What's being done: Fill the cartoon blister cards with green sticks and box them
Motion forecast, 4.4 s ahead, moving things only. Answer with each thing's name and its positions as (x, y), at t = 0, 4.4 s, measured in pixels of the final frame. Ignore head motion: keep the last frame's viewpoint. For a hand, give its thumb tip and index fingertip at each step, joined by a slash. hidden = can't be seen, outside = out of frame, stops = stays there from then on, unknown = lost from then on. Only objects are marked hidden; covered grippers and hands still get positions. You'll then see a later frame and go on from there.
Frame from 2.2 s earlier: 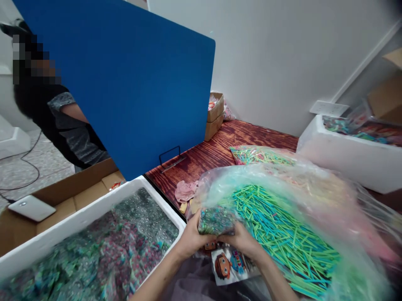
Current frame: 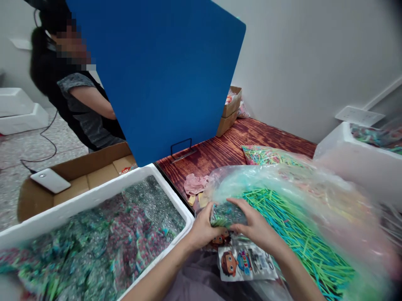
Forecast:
stack of filled cartoon packets: (225, 220) outside
left hand: (230, 231)/(223, 211) outside
right hand: (233, 224)/(227, 202) (160, 289)/(158, 289)

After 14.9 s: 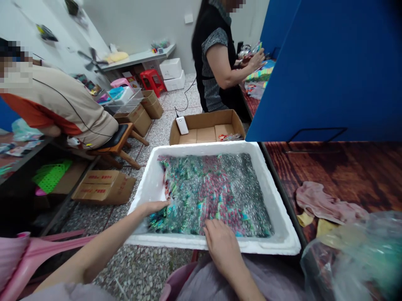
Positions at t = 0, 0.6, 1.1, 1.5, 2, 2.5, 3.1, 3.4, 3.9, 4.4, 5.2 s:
right hand: (208, 228)/(206, 230) (210, 237)/(213, 236) outside/(267, 280) unknown

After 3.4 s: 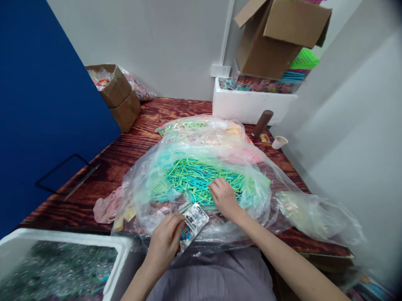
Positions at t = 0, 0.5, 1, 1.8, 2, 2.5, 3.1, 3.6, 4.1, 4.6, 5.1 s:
small bunch of green and blue sticks: hidden hidden hidden (216, 208) (215, 209) (220, 199) (218, 203) (221, 211) (219, 220) stops
left hand: (183, 225)/(188, 223) (183, 225)/(189, 225) (178, 223)/(183, 225) (212, 179)/(214, 181) (213, 187)/(213, 183) (193, 193)/(194, 191) (190, 230)/(194, 212) (203, 227)/(203, 204) (191, 216)/(191, 202) (185, 213)/(183, 210) (182, 207)/(183, 211)
right hand: (210, 189)/(208, 190) (194, 180)/(192, 179) (206, 175)/(207, 178) (209, 199)/(210, 201) (208, 205)/(210, 207) (215, 202)/(218, 206) (213, 203)/(215, 207) (215, 214)/(212, 213) (216, 220)/(210, 220) stops

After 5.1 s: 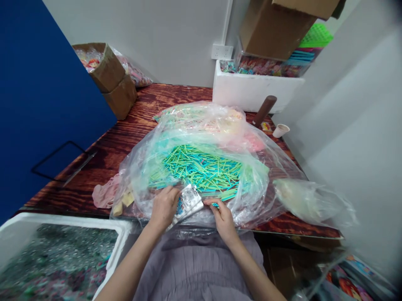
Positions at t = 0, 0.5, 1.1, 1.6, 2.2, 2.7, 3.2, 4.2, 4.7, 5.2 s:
single cartoon blister packet: (187, 203) (180, 206) (179, 205) (182, 207) (195, 221) (193, 222) (191, 216) (149, 175) (140, 178) (146, 178)
small bunch of green and blue sticks: (215, 205) (216, 204) (224, 189) (231, 176) (216, 182) (214, 190) (197, 206) (148, 167) (138, 171) (142, 171)
small bunch of green and blue sticks: hidden hidden hidden hidden hidden hidden hidden hidden (212, 162) (224, 171)
left hand: (179, 193)/(180, 197) (170, 189)/(173, 188) (173, 196)/(177, 197) (182, 201)/(187, 202) (196, 207)/(202, 208) (196, 208)/(201, 210) (192, 209)/(195, 203) (146, 166)/(141, 160) (151, 182)/(132, 166) (206, 188)/(206, 178)
right hand: (212, 205)/(206, 205) (213, 204)/(208, 205) (219, 183)/(215, 186) (223, 177)/(225, 179) (217, 176)/(216, 177) (211, 186)/(209, 188) (200, 210)/(197, 209) (196, 166)/(195, 163) (214, 165)/(212, 167) (219, 176)/(222, 179)

